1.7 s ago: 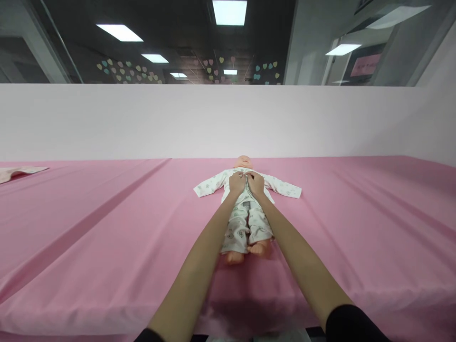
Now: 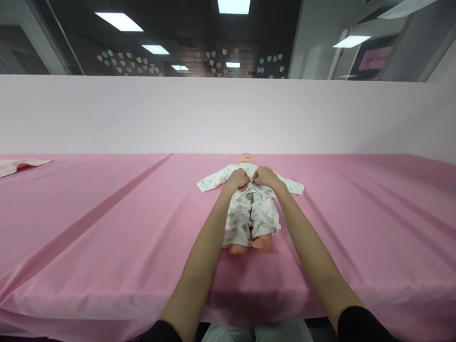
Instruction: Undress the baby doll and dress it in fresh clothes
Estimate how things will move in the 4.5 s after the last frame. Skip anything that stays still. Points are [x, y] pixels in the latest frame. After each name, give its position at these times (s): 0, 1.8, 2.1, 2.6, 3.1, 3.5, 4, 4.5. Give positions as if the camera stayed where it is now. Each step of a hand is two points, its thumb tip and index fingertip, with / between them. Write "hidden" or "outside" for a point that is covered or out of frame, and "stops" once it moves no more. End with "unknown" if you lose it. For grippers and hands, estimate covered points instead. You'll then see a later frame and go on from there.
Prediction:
white long-sleeved baby shirt: [251, 178] [275, 187] stops
white patterned baby pants: [250, 213] [250, 213] [250, 207] [248, 218] [250, 224] [255, 224] [255, 251] [257, 264]
left hand: [249, 183]/[249, 185] [198, 162]/[191, 150] [250, 188]/[245, 167] [248, 192]/[236, 182] [245, 226]/[240, 215] [252, 255]/[248, 217] [239, 263]/[250, 251] [246, 293]/[247, 265]

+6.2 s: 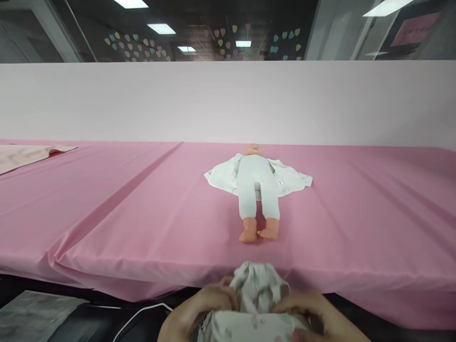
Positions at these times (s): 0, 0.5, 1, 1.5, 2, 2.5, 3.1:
white patterned baby pants: [255, 302] [263, 305] [253, 312] [270, 336] outside outside [287, 315]
left hand: outside/[227, 319] [250, 329]/[253, 329] unknown

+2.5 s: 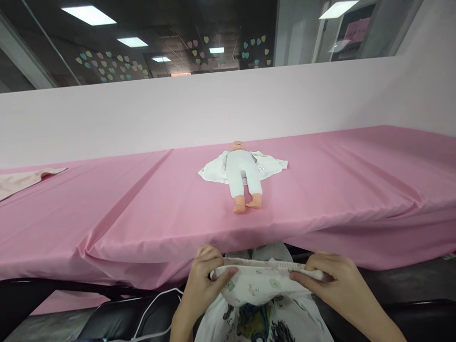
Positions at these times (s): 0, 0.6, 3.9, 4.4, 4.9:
white patterned baby pants: [262, 281] [266, 244] hidden [435, 303] hidden
left hand: [233, 265]/[220, 279] [237, 223]/[229, 222] [282, 274]/[282, 273] [283, 275]/[284, 274] [229, 187]/[230, 183]
right hand: [293, 269]/[315, 282] [295, 220]/[306, 228] unknown

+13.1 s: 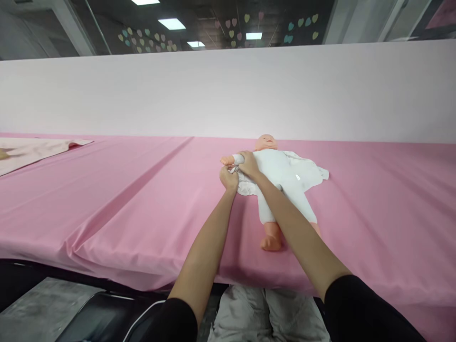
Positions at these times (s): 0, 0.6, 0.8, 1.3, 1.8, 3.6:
baby doll with white cloth body: [277, 174] [271, 173] [273, 172] [283, 171] [284, 171] [218, 157]
white long-sleeved baby shirt: [303, 172] [302, 171] [307, 171] [309, 171] [311, 173] [270, 179]
left hand: [234, 173]/[234, 168] [222, 171]/[216, 165] [230, 168]/[229, 162] [277, 169]/[266, 167] [273, 173]/[268, 174] [206, 157]/[206, 161]
right hand: [241, 165]/[237, 156] [275, 153]/[276, 154] [282, 156]/[279, 159] [289, 158]/[282, 156] [291, 161]/[287, 160] [301, 171]/[296, 163]

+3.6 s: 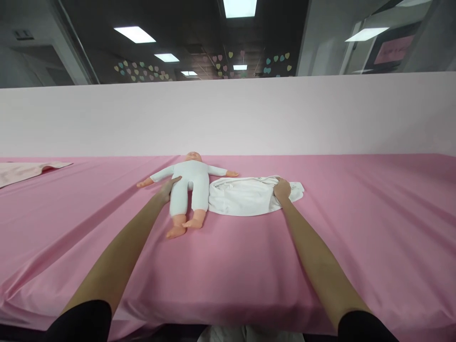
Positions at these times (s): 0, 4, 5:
baby doll with white cloth body: [191, 178] [162, 191] [162, 191]
white long-sleeved baby shirt: [251, 196] outside outside

